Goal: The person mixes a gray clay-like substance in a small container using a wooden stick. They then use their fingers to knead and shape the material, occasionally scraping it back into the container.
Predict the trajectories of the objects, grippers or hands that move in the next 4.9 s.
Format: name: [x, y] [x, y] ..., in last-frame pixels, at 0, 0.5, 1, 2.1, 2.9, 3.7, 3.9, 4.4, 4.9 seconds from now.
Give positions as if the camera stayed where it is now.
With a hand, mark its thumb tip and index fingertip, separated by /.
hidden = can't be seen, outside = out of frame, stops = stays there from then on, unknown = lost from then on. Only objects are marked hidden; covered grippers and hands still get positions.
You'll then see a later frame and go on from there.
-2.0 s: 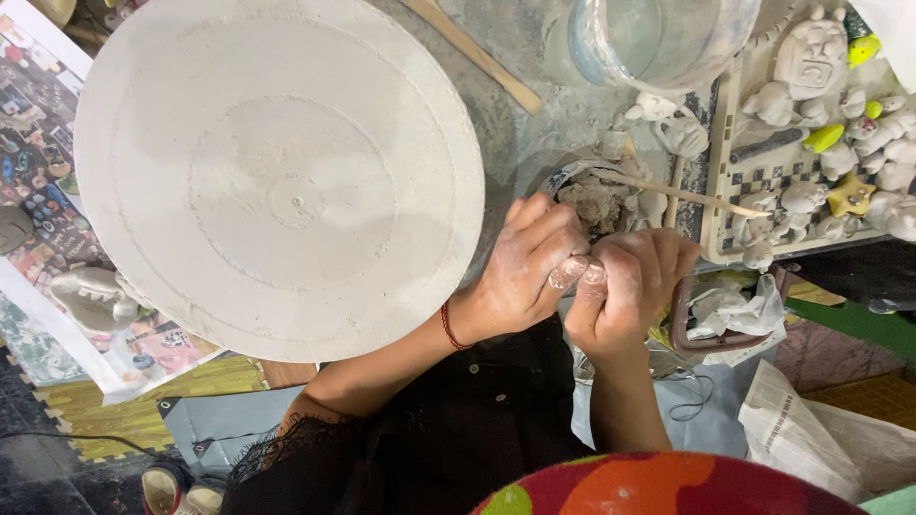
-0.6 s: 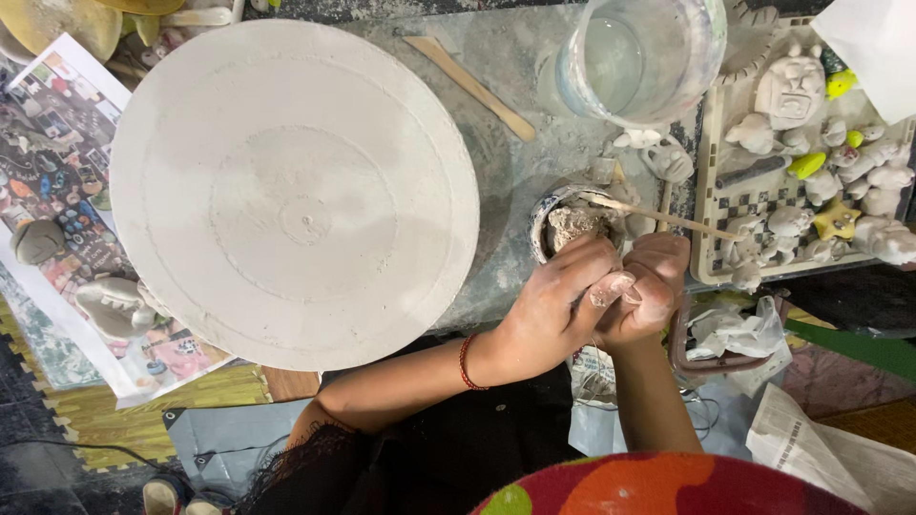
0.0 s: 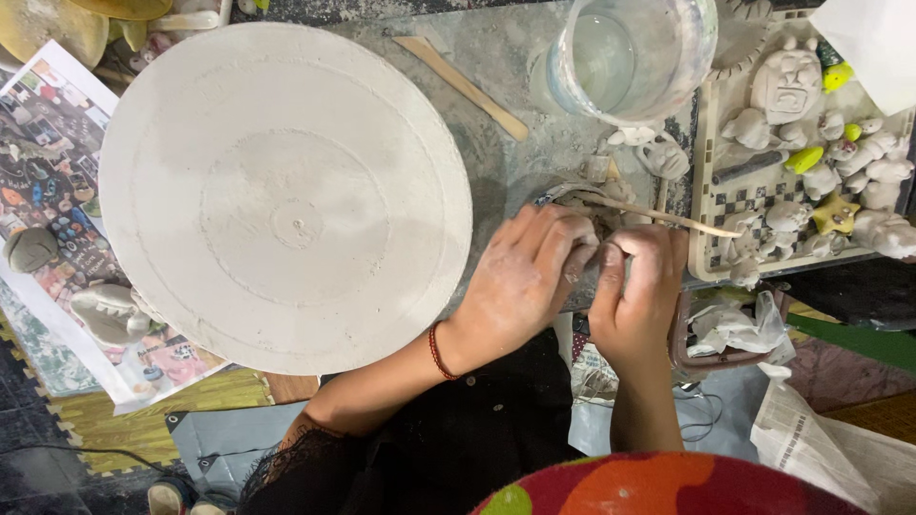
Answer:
left hand: [577, 262]/[586, 230] [574, 247]/[568, 223] [571, 249]/[575, 219] [601, 274]/[600, 273] [588, 259]/[593, 239] [598, 247]/[596, 231] [599, 250]/[595, 233] [590, 256]/[594, 236] [574, 269]/[601, 239]
right hand: [612, 247]/[614, 243] [600, 246]/[608, 255] [605, 252]/[612, 238] [603, 273]/[608, 263] [594, 256]/[600, 246] [605, 257]/[628, 238] [606, 257]/[625, 235] [608, 251]/[624, 234] [610, 250]/[624, 234]

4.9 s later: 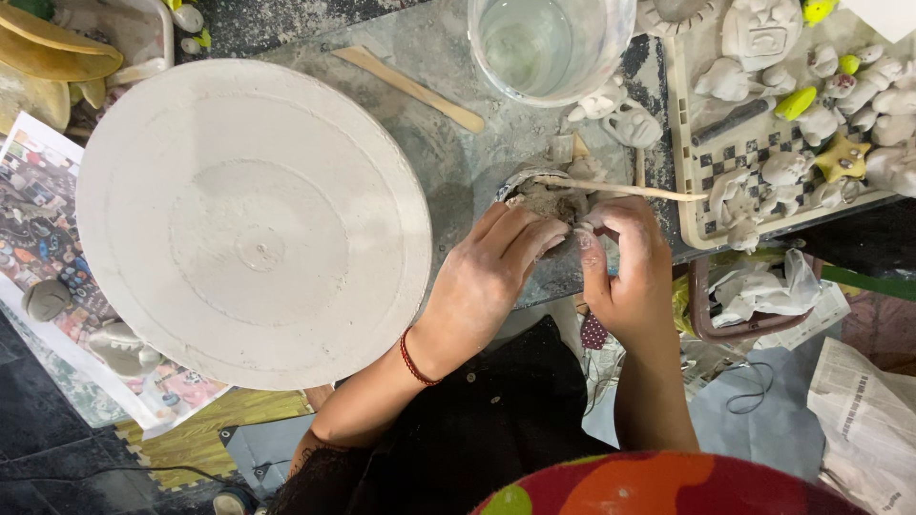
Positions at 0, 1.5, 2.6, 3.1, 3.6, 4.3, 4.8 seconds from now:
clay-coated wooden stick: [624, 189] [624, 189] [624, 189] [624, 189] [624, 189] [606, 222] [627, 248]
small piece of gray clay: [577, 227] [563, 224] hidden [594, 241] [572, 233] hidden hidden
left hand: [541, 260]/[560, 226] [527, 230]/[560, 211] [577, 265]/[571, 259] [547, 256]/[563, 231] [541, 256]/[551, 230] [561, 266]/[520, 178] [549, 266]/[507, 168]
right hand: [584, 235]/[595, 216] [573, 240]/[571, 219] [579, 262]/[586, 249] [596, 247]/[608, 238] [583, 243]/[595, 234] [615, 237]/[625, 226] [669, 240]/[666, 248]

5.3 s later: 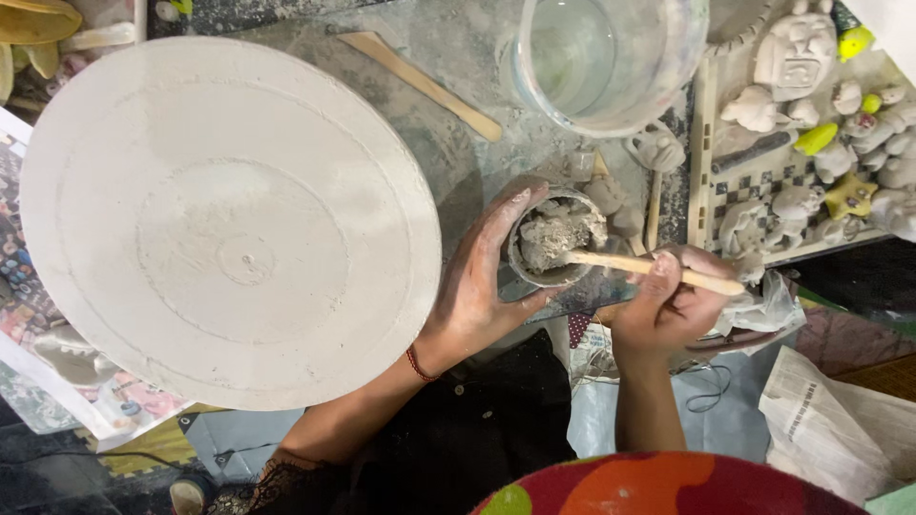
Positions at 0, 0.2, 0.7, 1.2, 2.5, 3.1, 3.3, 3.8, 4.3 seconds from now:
clay-coated wooden stick: [651, 269] [650, 276] [599, 276] [654, 249] [644, 246] [735, 272] [684, 300] [640, 319] [626, 287]
right hand: [665, 261]/[679, 256] [669, 267]/[676, 261] [593, 305]/[607, 291] [663, 227]/[669, 257] [677, 217]/[679, 242] [791, 263]/[771, 284] [763, 309]/[737, 316] [667, 364]/[663, 343] [638, 302]/[640, 291]

